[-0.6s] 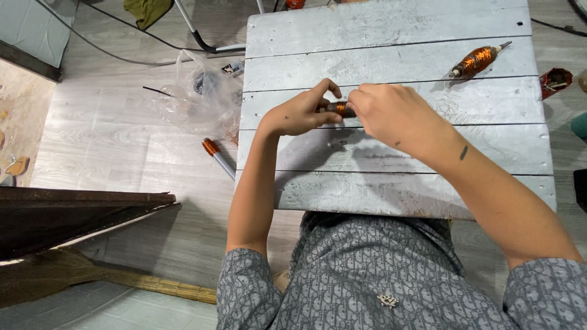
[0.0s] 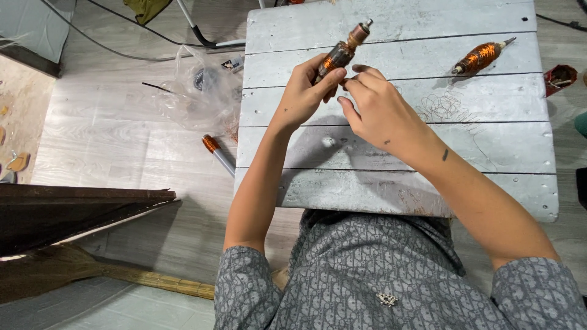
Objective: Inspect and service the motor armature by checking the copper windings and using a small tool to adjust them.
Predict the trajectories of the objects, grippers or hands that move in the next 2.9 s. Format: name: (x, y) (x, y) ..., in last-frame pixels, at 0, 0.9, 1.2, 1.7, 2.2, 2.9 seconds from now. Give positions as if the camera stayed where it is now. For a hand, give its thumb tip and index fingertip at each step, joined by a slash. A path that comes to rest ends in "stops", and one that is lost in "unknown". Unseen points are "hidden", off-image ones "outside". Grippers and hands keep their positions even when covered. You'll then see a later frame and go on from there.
copper-wound motor armature: (339, 55) (311, 41) (313, 45) (304, 44) (307, 43) (314, 44)
left hand: (343, 70)/(335, 80) (317, 56)/(327, 50) (316, 60)/(330, 54) (305, 57)/(324, 50) (308, 58)/(328, 51) (314, 59)/(334, 53)
right hand: (342, 97)/(345, 92) (366, 98)/(364, 63) (362, 101)/(371, 90) (382, 80)/(383, 74) (367, 97)/(368, 68) (368, 90)/(364, 91)

